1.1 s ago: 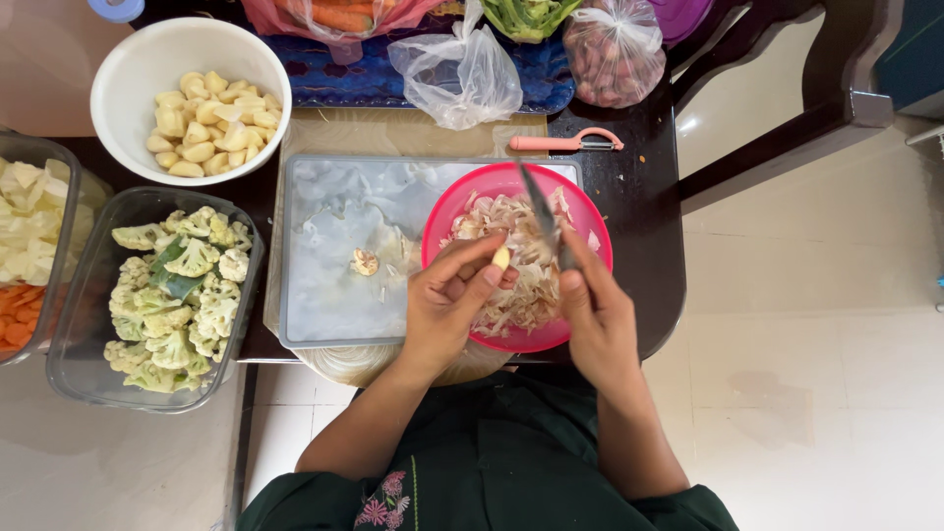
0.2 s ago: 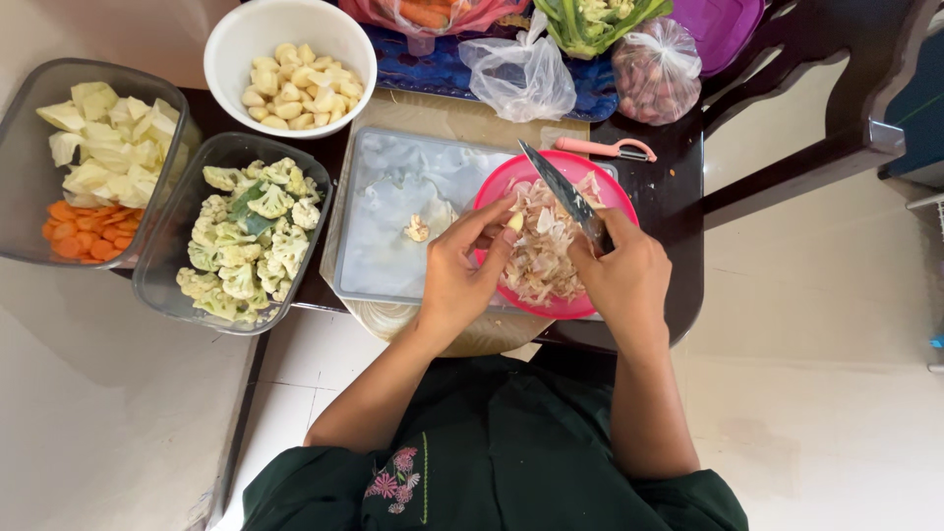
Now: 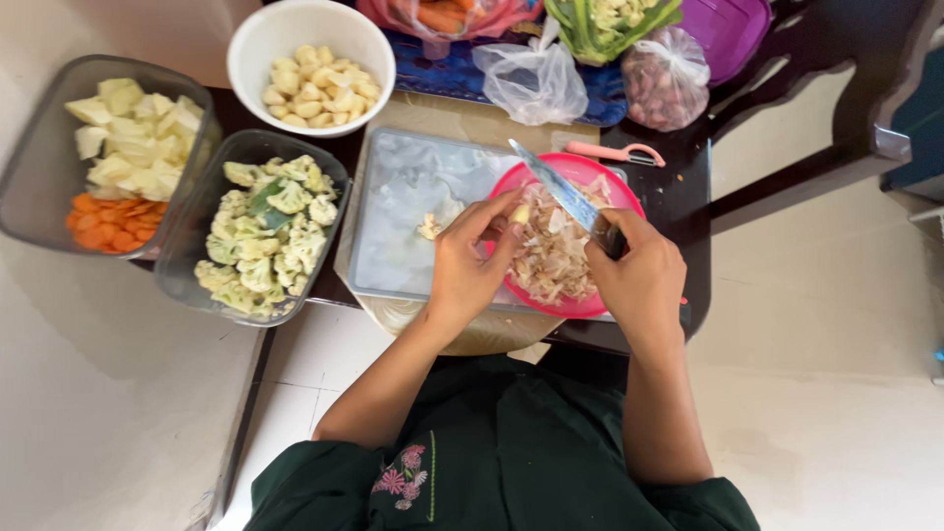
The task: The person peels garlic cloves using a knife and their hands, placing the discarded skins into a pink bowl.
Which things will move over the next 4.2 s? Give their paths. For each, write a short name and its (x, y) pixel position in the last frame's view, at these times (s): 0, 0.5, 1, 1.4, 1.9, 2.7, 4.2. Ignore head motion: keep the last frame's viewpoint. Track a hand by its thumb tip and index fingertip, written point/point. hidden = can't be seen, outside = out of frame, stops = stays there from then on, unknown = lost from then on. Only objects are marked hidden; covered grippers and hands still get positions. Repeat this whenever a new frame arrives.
kitchen knife: (574, 204) (584, 199) (595, 199) (591, 207) (601, 245) (610, 236) (525, 274)
peeled garlic clove: (521, 214) (494, 169) (488, 155) hidden hidden hidden hidden
garlic clove with papery skin: (429, 226) (429, 226) (429, 226) (429, 226) (474, 236) (551, 255) hidden
left hand: (517, 227)/(518, 187) (492, 186)/(488, 146) (489, 172)/(485, 142) (432, 165)/(429, 143) (522, 251)/(527, 223) (549, 256)/(551, 241) (524, 260)/(534, 251)
right hand: (591, 243)/(601, 219) (589, 232)/(615, 230) (598, 229)/(611, 227) (596, 238)/(605, 217) (567, 278)/(570, 247) (591, 261)/(596, 242) (546, 302)/(546, 277)

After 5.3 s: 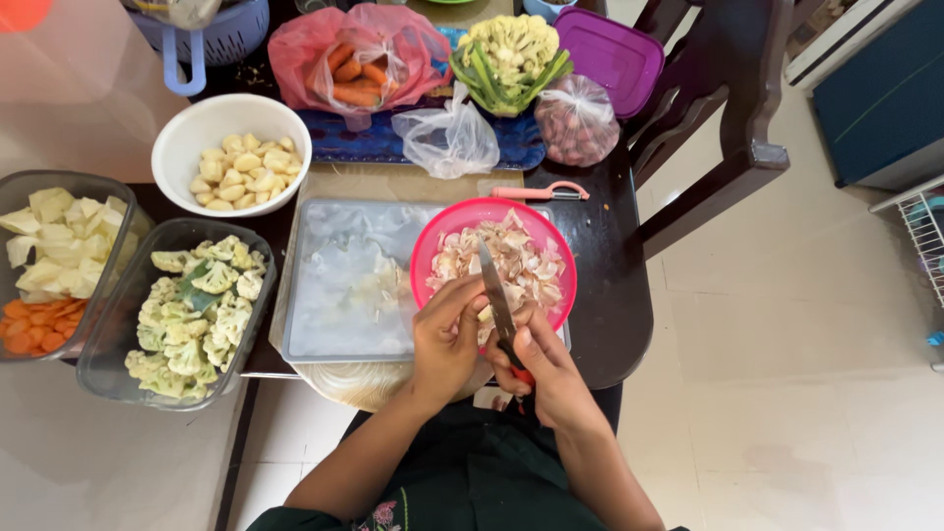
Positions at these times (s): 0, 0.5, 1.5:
kitchen knife: (500, 313) (513, 289) (471, 324)
garlic clove with papery skin: (485, 314) (489, 302) (470, 303)
left hand: (485, 296)/(492, 277) (491, 311)/(492, 290) (477, 312)/(479, 294)
right hand: (524, 328)/(510, 334) (536, 312)/(513, 320) (492, 356)/(488, 306)

